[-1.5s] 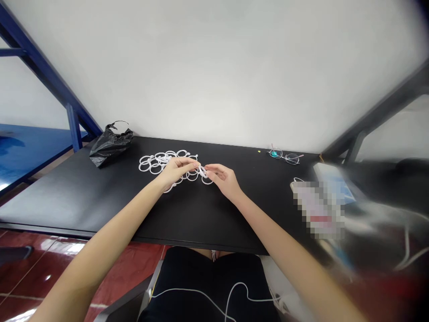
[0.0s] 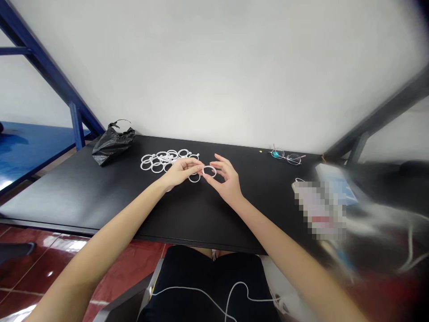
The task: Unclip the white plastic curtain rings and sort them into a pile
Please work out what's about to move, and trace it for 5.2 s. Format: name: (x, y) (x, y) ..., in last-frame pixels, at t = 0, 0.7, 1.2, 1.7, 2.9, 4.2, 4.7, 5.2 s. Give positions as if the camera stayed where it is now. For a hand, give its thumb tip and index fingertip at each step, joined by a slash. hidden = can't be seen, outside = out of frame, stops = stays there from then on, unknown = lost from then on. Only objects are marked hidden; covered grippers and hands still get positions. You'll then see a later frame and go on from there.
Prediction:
pile of white curtain rings: (170, 163) (170, 163) (170, 163) (170, 163) (173, 168) (219, 170) (224, 167) (224, 167)
bunch of white curtain rings: hidden hidden hidden hidden hidden (190, 173) (199, 168) (201, 165)
left hand: (203, 167)/(204, 168) (203, 168)/(204, 168) (203, 167)/(204, 168) (183, 153)/(183, 154) (180, 157)/(182, 153) (189, 170)/(190, 174) (198, 165)/(199, 164) (202, 163)/(208, 160)
right hand: (205, 176)/(209, 165) (204, 177)/(206, 168) (204, 177)/(206, 169) (203, 174)/(207, 164) (182, 164)/(184, 156) (226, 168)/(226, 164) (231, 165)/(229, 163) (231, 165)/(230, 162)

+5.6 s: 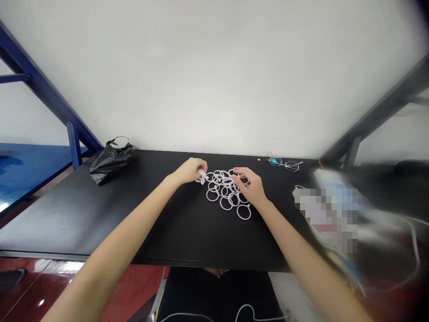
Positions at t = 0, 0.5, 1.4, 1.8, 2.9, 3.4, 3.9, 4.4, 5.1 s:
bunch of white curtain rings: (202, 176) (206, 175) (208, 184) (209, 190) (211, 194) (214, 196) (213, 199) (210, 195) (210, 193)
left hand: (200, 173)/(204, 175) (206, 174)/(211, 173) (213, 183)/(221, 177) (221, 189)/(230, 182) (224, 195)/(233, 190) (217, 200)/(226, 188) (218, 196)/(226, 189) (216, 193)/(223, 184) (218, 190)/(220, 186)
right hand: (234, 177)/(232, 174) (233, 177)/(232, 175) (223, 186)/(220, 183) (207, 211)/(205, 199) (204, 209)/(206, 213) (211, 203)/(207, 219) (215, 195)/(217, 218) (204, 211)/(206, 200) (209, 199)/(207, 208)

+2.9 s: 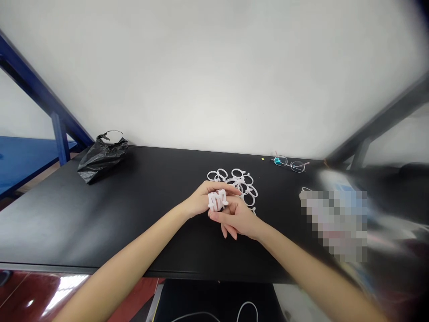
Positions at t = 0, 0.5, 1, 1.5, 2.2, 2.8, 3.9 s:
bunch of white curtain rings: (217, 199) (220, 201) (219, 205) (215, 200) (216, 199) (218, 196) (173, 180)
left hand: (231, 200)/(241, 194) (222, 203)/(232, 191) (223, 200)/(232, 192) (221, 196)/(228, 186) (224, 193)/(226, 189) (224, 191)/(224, 190) (169, 180)/(171, 167)
right hand: (209, 217)/(210, 220) (217, 210)/(212, 227) (221, 200)/(222, 226) (209, 219)/(210, 205) (215, 206)/(212, 215) (216, 212)/(215, 212) (231, 200)/(230, 197)

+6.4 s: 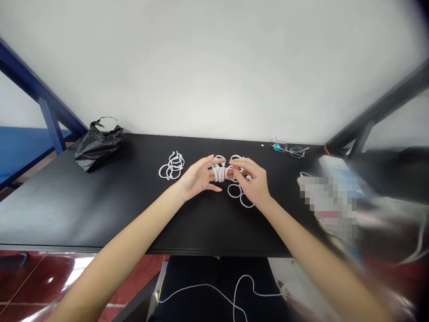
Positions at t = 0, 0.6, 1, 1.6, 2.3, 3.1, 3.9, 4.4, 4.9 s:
bunch of white curtain rings: (221, 174) (224, 181) (222, 175) (233, 182) (229, 177) (224, 177) (215, 180) (215, 180) (186, 157)
left hand: (214, 155)/(228, 160) (213, 153)/(231, 164) (208, 148)/(234, 164) (244, 216)/(248, 208) (235, 181)/(234, 204) (224, 176)/(222, 170) (213, 179)/(225, 175) (222, 176)/(220, 179) (193, 157)/(187, 166)
right hand: (235, 168)/(229, 165) (230, 172)/(219, 170) (234, 165)/(221, 172) (230, 178)/(217, 178) (231, 168)/(219, 178) (223, 178)/(224, 184) (210, 194)/(206, 190) (211, 195)/(209, 198) (225, 173)/(222, 168)

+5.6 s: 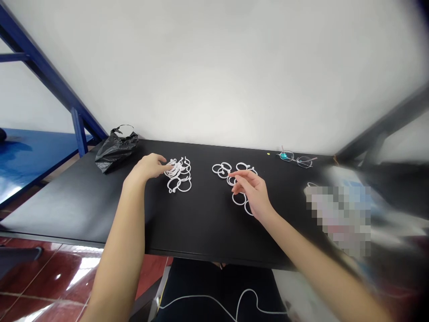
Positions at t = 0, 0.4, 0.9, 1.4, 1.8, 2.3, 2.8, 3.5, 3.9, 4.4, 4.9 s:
bunch of white curtain rings: hidden hidden hidden (222, 177) (223, 173) (230, 174) (229, 179) (227, 180) (226, 185) (227, 193) (229, 191)
left hand: (174, 168)/(167, 164) (214, 173)/(217, 165) (218, 182)/(222, 179) (213, 184)/(216, 184) (213, 171)/(216, 175) (223, 168)/(226, 170) (228, 174)/(226, 164) (229, 177)/(230, 163) (234, 185)/(233, 171) (233, 199)/(240, 176) (230, 192)/(239, 175)
right hand: (235, 175)/(233, 176) (240, 180)/(239, 177) (236, 190)/(233, 190) (235, 183)/(237, 179) (236, 176)/(240, 174) (230, 181)/(233, 176) (229, 182)/(233, 173) (231, 181)/(230, 182) (238, 172)/(239, 175) (230, 188)/(227, 183) (230, 182)/(227, 182)

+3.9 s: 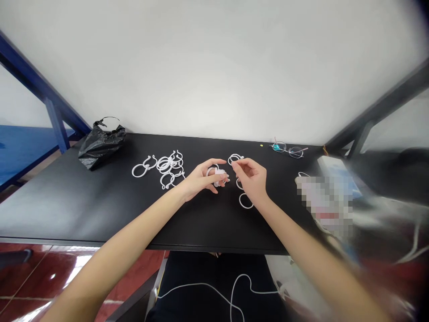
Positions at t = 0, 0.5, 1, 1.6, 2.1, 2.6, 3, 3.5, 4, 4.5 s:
bunch of white curtain rings: (219, 177) (221, 185) (222, 182) (215, 173) (212, 163) (225, 173) (227, 176) (229, 182) (224, 177) (219, 174)
left hand: (227, 176)/(227, 163) (226, 190)/(233, 167) (223, 183)/(232, 166) (214, 157)/(227, 166) (221, 169)/(229, 180) (225, 181)/(227, 204) (226, 175)/(210, 175) (232, 182)/(227, 178) (227, 181)/(222, 167) (220, 171)/(222, 168)
right hand: (232, 163)/(233, 166) (223, 179)/(221, 175) (223, 173)/(221, 174) (224, 169)/(220, 170) (225, 169)/(216, 173) (225, 177)/(224, 182) (221, 176)/(228, 174) (223, 178)/(226, 175) (223, 180)/(224, 173) (215, 179)/(221, 167)

